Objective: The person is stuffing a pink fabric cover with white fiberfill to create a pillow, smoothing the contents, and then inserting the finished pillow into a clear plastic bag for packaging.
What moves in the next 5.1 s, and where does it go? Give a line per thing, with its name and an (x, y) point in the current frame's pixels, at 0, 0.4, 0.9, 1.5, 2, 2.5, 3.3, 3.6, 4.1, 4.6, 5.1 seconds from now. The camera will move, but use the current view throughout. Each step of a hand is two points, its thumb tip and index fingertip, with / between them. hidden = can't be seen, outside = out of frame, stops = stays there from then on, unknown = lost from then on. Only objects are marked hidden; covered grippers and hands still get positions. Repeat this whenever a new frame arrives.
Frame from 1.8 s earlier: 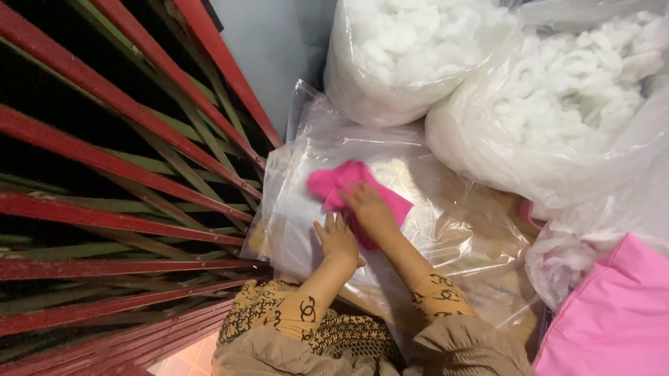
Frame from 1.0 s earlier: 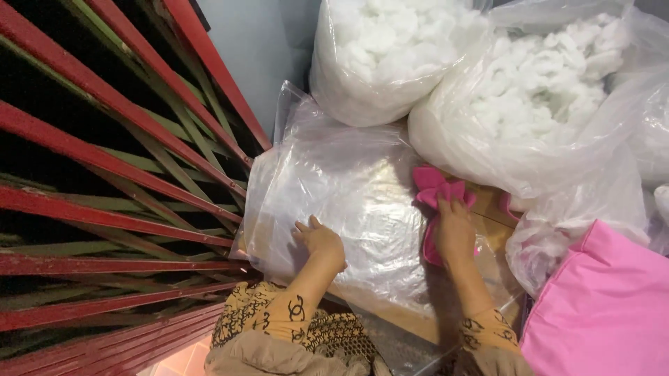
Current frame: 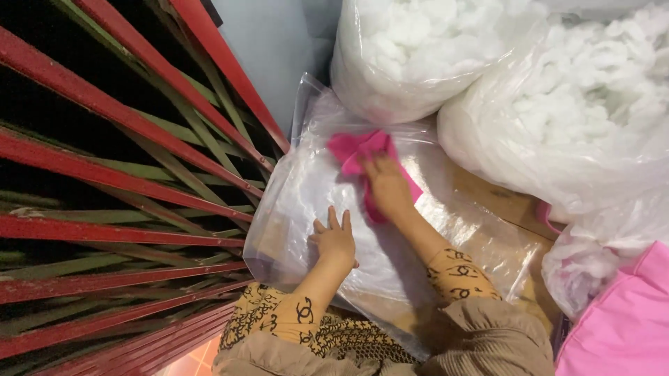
small hot-pink cloth: (374, 171) (369, 178) (409, 228) (401, 266) (376, 306) (382, 345) (488, 353) (456, 332) (445, 282) (415, 257) (442, 304)
clear plastic packaging bag: (387, 228) (388, 234) (385, 232) (380, 239) (380, 239) (380, 239) (384, 235) (371, 225) (388, 242) (384, 236) (384, 236)
left hand: (354, 267)/(344, 215) (355, 266)/(345, 215) (354, 264)/(345, 213) (349, 273)/(354, 217) (342, 256)/(355, 213) (361, 269)/(347, 243) (413, 312)/(390, 263) (379, 290)/(362, 246) (420, 286)/(385, 255) (403, 281)/(381, 254) (404, 279)/(377, 246)
right hand: (366, 177)/(360, 159) (364, 183)/(351, 164) (395, 235)/(390, 217) (398, 272)/(377, 252) (366, 312)/(350, 279) (382, 337)/(364, 315) (482, 333)/(472, 302) (437, 327)/(421, 310) (428, 286)/(414, 266) (399, 256)/(385, 246) (438, 309)/(419, 290)

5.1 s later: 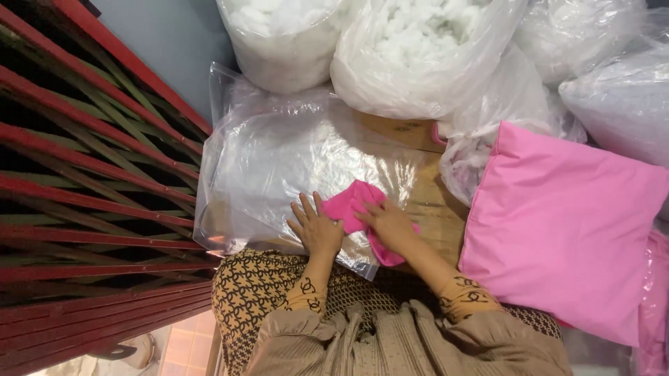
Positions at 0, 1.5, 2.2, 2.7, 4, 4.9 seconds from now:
small hot-pink cloth: (368, 217) (442, 230) (411, 153) (426, 189) stops
clear plastic packaging bag: (311, 180) (302, 181) (301, 184) (304, 190) (362, 180) (353, 167)
left hand: (344, 216)/(315, 194) (367, 264)/(360, 228) (302, 229)/(312, 212) (245, 147)/(255, 142) (350, 204)/(328, 187) (281, 175)/(283, 155)
right hand: (371, 227)/(351, 215) (448, 241)/(443, 211) (417, 166)/(406, 141) (406, 146)/(408, 146) (428, 203)/(440, 199) (426, 184)/(416, 168)

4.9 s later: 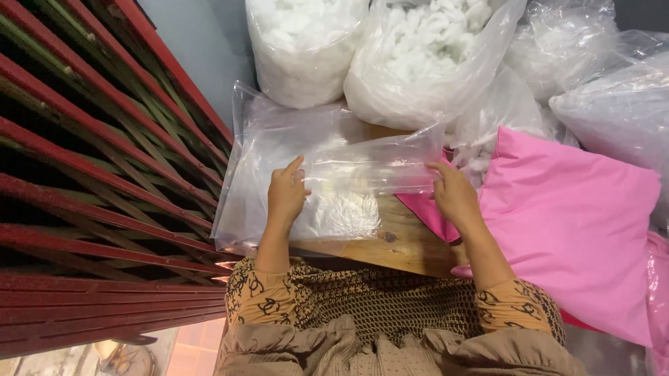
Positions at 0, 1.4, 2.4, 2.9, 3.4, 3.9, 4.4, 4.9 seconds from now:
clear plastic packaging bag: (366, 167) (354, 183) (368, 183) (397, 204) (414, 217) (441, 228) (339, 191) (333, 197)
left hand: (299, 174)/(301, 158) (306, 223)/(299, 219) (332, 198)/(333, 197) (336, 208)/(336, 216) (352, 219)/(345, 212) (372, 241)/(368, 227) (184, 126)/(177, 130) (332, 282)/(323, 281)
right hand: (433, 182)/(423, 169) (428, 208)/(430, 213) (457, 167)/(460, 166) (460, 177)/(459, 180) (484, 180)/(480, 179) (523, 198)/(510, 174) (489, 132)/(476, 112) (436, 214)/(427, 204)

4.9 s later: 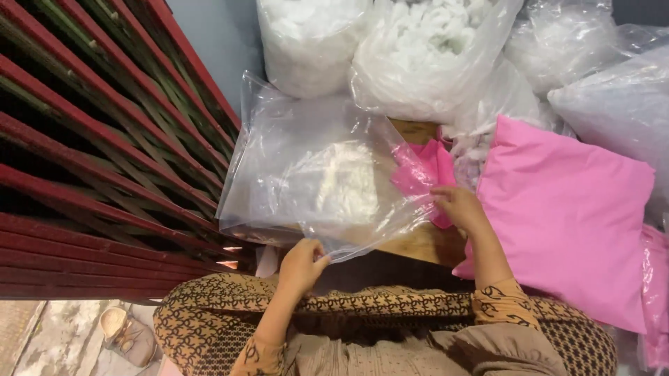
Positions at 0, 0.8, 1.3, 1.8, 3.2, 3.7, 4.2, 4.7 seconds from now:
clear plastic packaging bag: (334, 178) (321, 167) (311, 170) (311, 170) (332, 170) (322, 159) (334, 158) (332, 148)
light pink pillow: (565, 219) (565, 219) (543, 223) (524, 220) (489, 194) (424, 207) (413, 213) (420, 200)
left hand: (331, 260)/(322, 259) (322, 148)/(302, 134) (490, 206)/(471, 173) (544, 232)/(539, 200) (349, 227)/(355, 218) (343, 184)/(346, 188) (334, 174)/(338, 170) (348, 185)/(351, 176)
right hand: (435, 200)/(427, 191) (343, 173)/(349, 153) (564, 197)/(580, 181) (580, 222)/(593, 211) (504, 194)/(500, 164) (446, 196)/(438, 172) (433, 194)/(417, 181) (364, 237)/(349, 203)

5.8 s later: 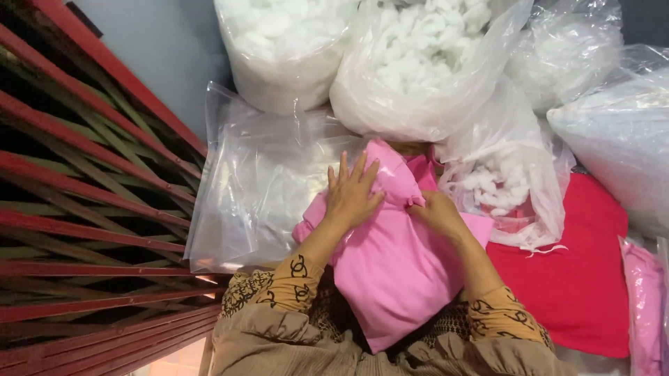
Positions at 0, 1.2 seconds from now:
clear plastic packaging bag: (324, 172) (346, 170)
left hand: (383, 193)/(378, 163) (354, 237)/(341, 196)
right hand: (408, 212)/(408, 207) (415, 313)/(364, 283)

